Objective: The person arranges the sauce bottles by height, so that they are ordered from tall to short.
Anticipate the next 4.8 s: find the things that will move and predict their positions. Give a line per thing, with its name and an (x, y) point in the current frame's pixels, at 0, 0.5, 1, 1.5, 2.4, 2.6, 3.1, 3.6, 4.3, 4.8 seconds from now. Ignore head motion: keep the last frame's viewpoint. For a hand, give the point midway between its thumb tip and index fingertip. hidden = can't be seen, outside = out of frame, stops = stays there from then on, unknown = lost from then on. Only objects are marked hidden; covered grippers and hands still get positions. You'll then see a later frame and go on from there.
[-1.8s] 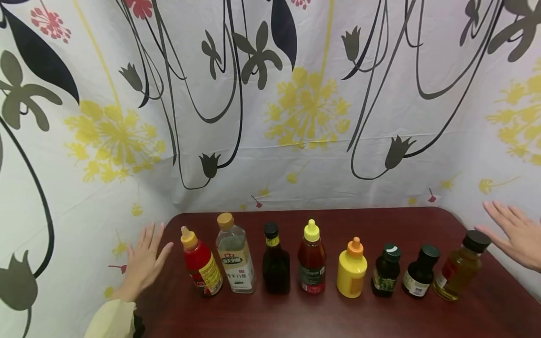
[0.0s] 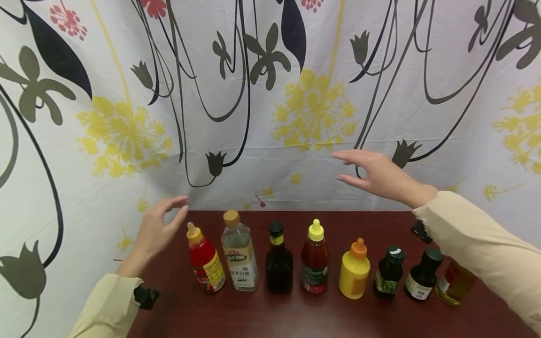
clear vinegar bottle with orange cap: (239, 254) (239, 254) (239, 254) (239, 254) (239, 253) (239, 253) (240, 254) (240, 230) (231, 217) (222, 219)
left hand: (192, 203) (190, 205) (201, 215) (206, 226) (205, 236) stops
right hand: (342, 169) (284, 180) (241, 203) (230, 220) (230, 223) (231, 223) (233, 223) (235, 194) (225, 180) (218, 186)

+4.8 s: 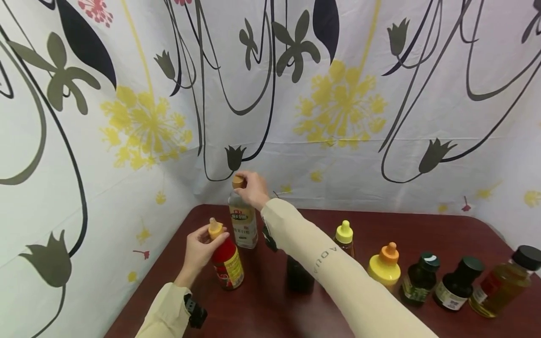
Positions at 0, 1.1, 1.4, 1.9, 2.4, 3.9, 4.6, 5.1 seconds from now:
right hand: (240, 181) (235, 184) (237, 181) (244, 166) (266, 145) (344, 231) stops

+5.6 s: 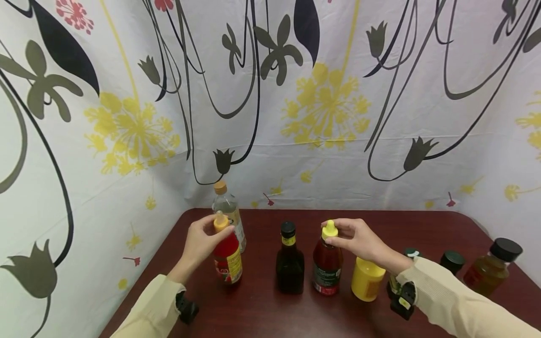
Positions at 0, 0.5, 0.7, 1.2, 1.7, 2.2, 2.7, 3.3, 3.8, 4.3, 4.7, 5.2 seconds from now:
red squeeze bottle with orange cap: (227, 253) (247, 241) (251, 238) (255, 230) (259, 228) stops
left hand: (235, 222) (257, 211) (261, 208) (266, 202) (267, 201) (264, 199) (263, 199) (260, 194) (260, 191) (275, 200) (294, 219) (301, 234)

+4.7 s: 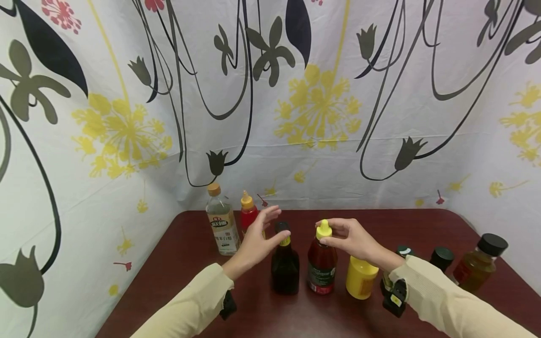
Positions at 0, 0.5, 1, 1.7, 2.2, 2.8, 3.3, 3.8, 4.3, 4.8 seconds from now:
dark red sauce bottle with yellow cap: (322, 262) (322, 262) (322, 262) (321, 261) (312, 236) (289, 217) (279, 217) stops
left hand: (288, 219) (295, 234) (295, 238) stops
right hand: (323, 233) (323, 233) (322, 236) (322, 235) (312, 208) (287, 201) (278, 202) (278, 200) (277, 199) (282, 195)

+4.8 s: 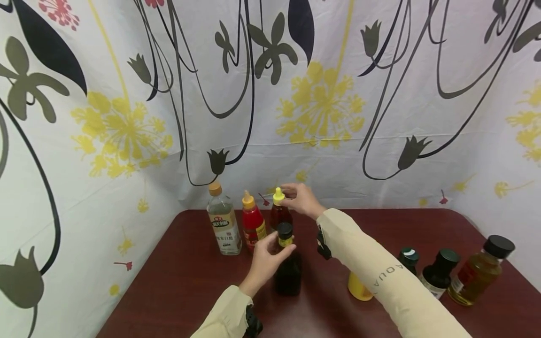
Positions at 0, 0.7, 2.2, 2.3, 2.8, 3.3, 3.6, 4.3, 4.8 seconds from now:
dark glass bottle with black cap and yellow neck band: (287, 267) (287, 267) (287, 267) (287, 267) (287, 267) (287, 267) (287, 267) (289, 266) (299, 257)
left hand: (297, 239) (298, 240) (298, 240) (298, 240) (297, 240) (298, 240) (298, 240) (298, 238) (310, 225)
right hand: (284, 195) (309, 175) (461, 202) (468, 207) (481, 232) (482, 239) stops

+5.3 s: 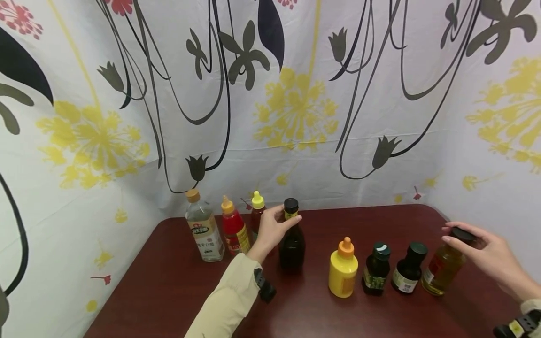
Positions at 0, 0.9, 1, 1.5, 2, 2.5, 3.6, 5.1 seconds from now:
golden oil bottle with black cap: (445, 265) (445, 265) (445, 265) (445, 265) (447, 264) (446, 242) (348, 218) (317, 233)
right hand: (447, 232) (448, 232) (449, 232) (450, 232) (454, 231) (453, 208) (345, 194) (315, 211)

